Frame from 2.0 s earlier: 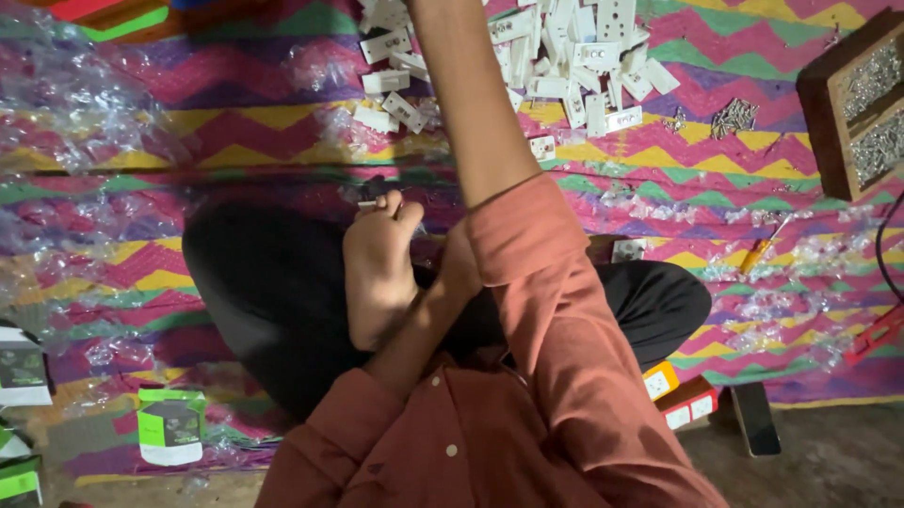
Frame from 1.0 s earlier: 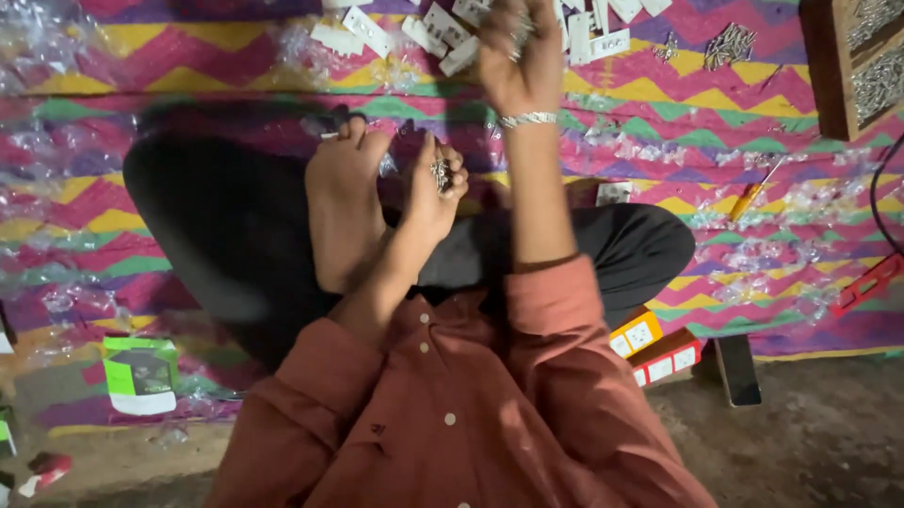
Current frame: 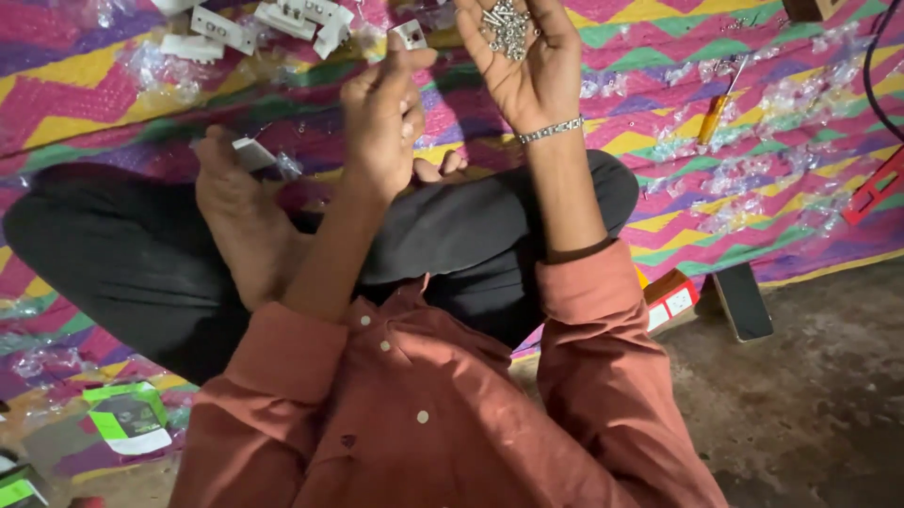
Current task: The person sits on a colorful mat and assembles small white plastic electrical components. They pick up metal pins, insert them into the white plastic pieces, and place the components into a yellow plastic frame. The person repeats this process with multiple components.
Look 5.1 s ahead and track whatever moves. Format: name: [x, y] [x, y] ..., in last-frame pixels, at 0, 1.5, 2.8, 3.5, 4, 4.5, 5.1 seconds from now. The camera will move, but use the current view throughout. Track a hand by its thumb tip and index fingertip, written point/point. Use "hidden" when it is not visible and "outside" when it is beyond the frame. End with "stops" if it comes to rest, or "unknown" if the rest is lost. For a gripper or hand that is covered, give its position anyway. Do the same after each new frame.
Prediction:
bunch of long metal screws: hidden hidden hidden hidden [462, 129] [407, 75] [417, 86]
bunch of small metal nuts: [504, 28] [497, 40] [499, 49] [498, 48] [492, 49] [493, 51] [456, 92]
left hand: [390, 45]/[427, 62] [476, 34]/[478, 26] [450, 8]/[432, 18] [466, 62]/[470, 82] [464, 86]/[470, 125] [390, 1]/[442, 28] [384, 1]/outside
right hand: outside [513, 2]/[501, 7] [514, 1]/[488, 17] outside/[486, 7] outside/[477, 12] outside/[469, 6] [452, 32]/[419, 71]

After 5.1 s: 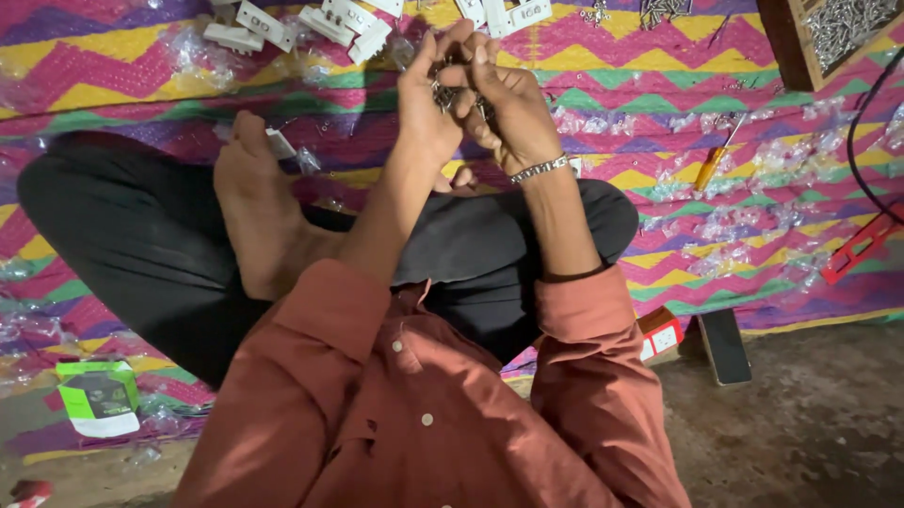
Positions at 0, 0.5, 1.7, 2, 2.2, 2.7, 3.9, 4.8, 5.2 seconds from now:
bunch of long metal screws: [445, 97] [424, 81] [454, 89] [451, 75] [452, 76] [455, 77] [332, 84] [335, 73] [339, 68]
bunch of small metal nuts: [482, 107] [526, 71] [516, 93] [504, 101] [497, 105] hidden hidden hidden hidden
left hand: [425, 16]/[474, 7] [408, 15]/[444, 43] [450, 12]/[489, 19] [449, 5]/[497, 7] [451, 4]/[501, 6] outside/[512, 4] [301, 23]/[348, 26] [308, 13]/[354, 14] [311, 8]/[357, 6]
right hand: [486, 51]/[449, 84] [527, 64]/[504, 11] [505, 66]/[494, 41] [496, 74]/[478, 56] [491, 76]/[467, 64] [482, 76]/[463, 66] unknown

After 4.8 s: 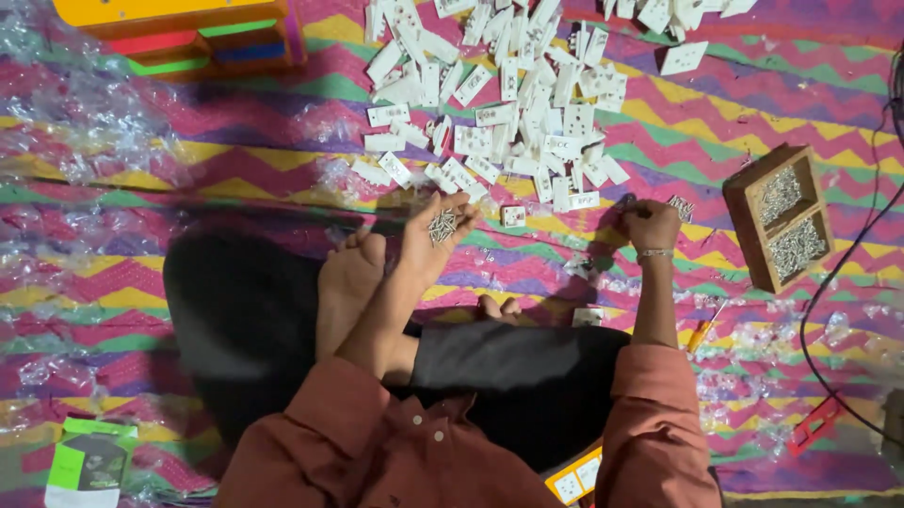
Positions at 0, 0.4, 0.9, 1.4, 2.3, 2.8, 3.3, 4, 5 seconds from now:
bunch of long metal screws: [442, 226] [443, 221] [440, 225] [441, 221] [439, 221] [436, 226] [427, 230] [447, 239] [495, 275]
left hand: [437, 184]/[469, 191] [437, 179]/[469, 185] [437, 184]/[467, 190] [436, 182]/[467, 189] [433, 182]/[464, 189] [429, 185]/[460, 190] [419, 190]/[449, 196] [449, 203]/[482, 192] [477, 241]/[525, 227]
right hand: [622, 202]/[626, 193] [621, 193]/[622, 184] [622, 194]/[622, 185] [619, 198]/[620, 187] [621, 193]/[620, 186] [635, 194]/[641, 185] [668, 204]/[661, 190] [646, 198]/[637, 186] [629, 229]/[632, 213]

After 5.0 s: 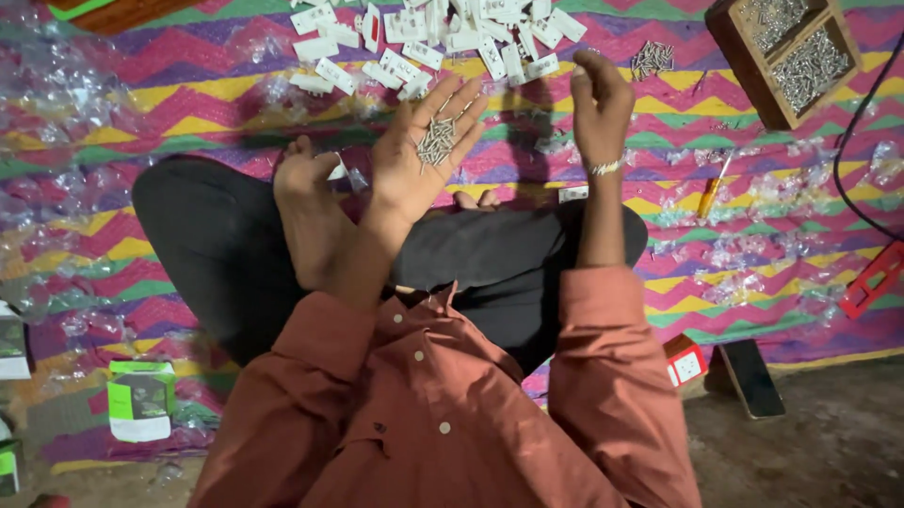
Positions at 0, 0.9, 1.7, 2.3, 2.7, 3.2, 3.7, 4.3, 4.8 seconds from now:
bunch of long metal screws: [436, 140] [461, 142] [454, 144] [453, 134] [438, 139] [444, 148] [482, 133] [495, 133] [492, 135]
left hand: [403, 101]/[457, 81] [441, 106]/[487, 90] [444, 109]/[483, 99] [442, 102]/[475, 88] [433, 106]/[451, 107] [428, 109]/[460, 110] [462, 88]/[517, 78] [479, 92]/[531, 69] [481, 97]/[533, 76]
right hand: [576, 64]/[577, 47] [475, 151]/[478, 137] [465, 148]/[477, 140] [475, 145]/[479, 129] [561, 85]/[564, 79] [603, 41]/[605, 43] [605, 56]/[603, 57] [521, 147]/[525, 133] [502, 144]/[513, 127]

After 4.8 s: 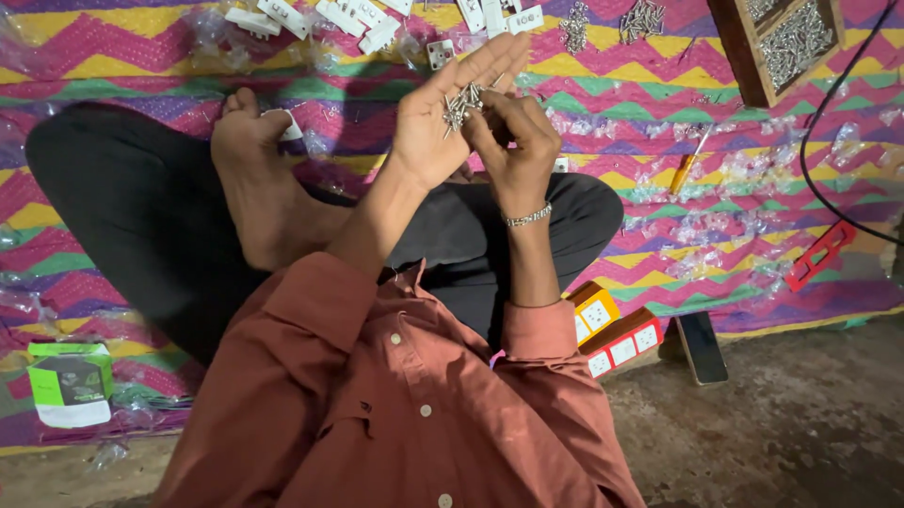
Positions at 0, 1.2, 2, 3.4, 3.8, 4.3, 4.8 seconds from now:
bunch of long metal screws: [462, 104] [478, 114] [482, 115] [453, 113] [411, 122] [419, 122] [422, 78]
left hand: [451, 60]/[511, 38] [461, 65]/[519, 53] [467, 72]/[529, 58] [429, 70]/[483, 56] [396, 90]/[434, 80] [401, 86]/[444, 75] [387, 26]/[450, 1]
right hand: [473, 114]/[486, 96] [510, 104]/[516, 88] [493, 119]/[502, 117] [616, 80]/[612, 101] outside/[591, 6] [572, 6]/[583, 4] [548, 30]/[544, 26]

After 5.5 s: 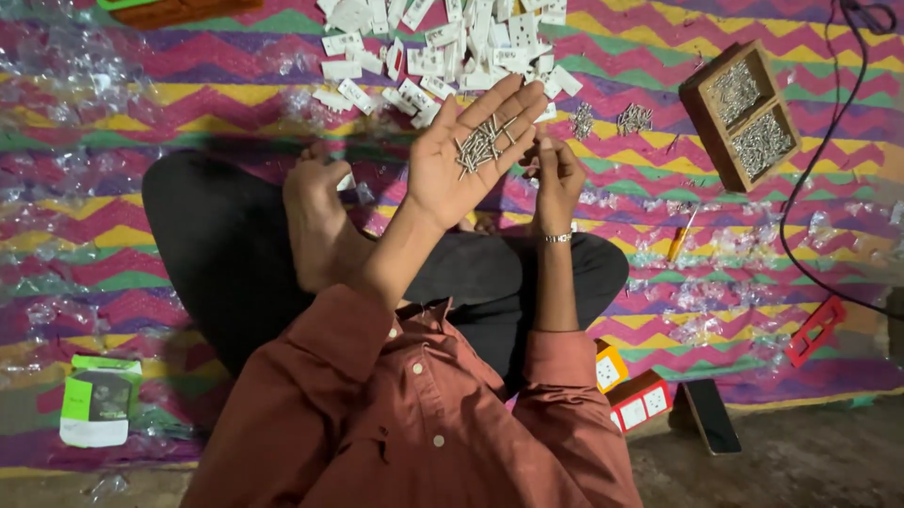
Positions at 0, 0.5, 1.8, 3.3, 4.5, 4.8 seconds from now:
bunch of long metal screws: [482, 144] [483, 146] [463, 160] [496, 185] [518, 195] hidden
left hand: [451, 93]/[517, 79] [451, 96]/[517, 81] [441, 120]/[493, 101] [470, 140]/[530, 135] [462, 144]/[553, 149] [531, 201]/[576, 178]
right hand: [546, 142]/[534, 138] [528, 153]/[522, 146] [575, 141]/[570, 144] [562, 178]/[536, 157] [564, 180]/[549, 145] [567, 177]/[554, 142]

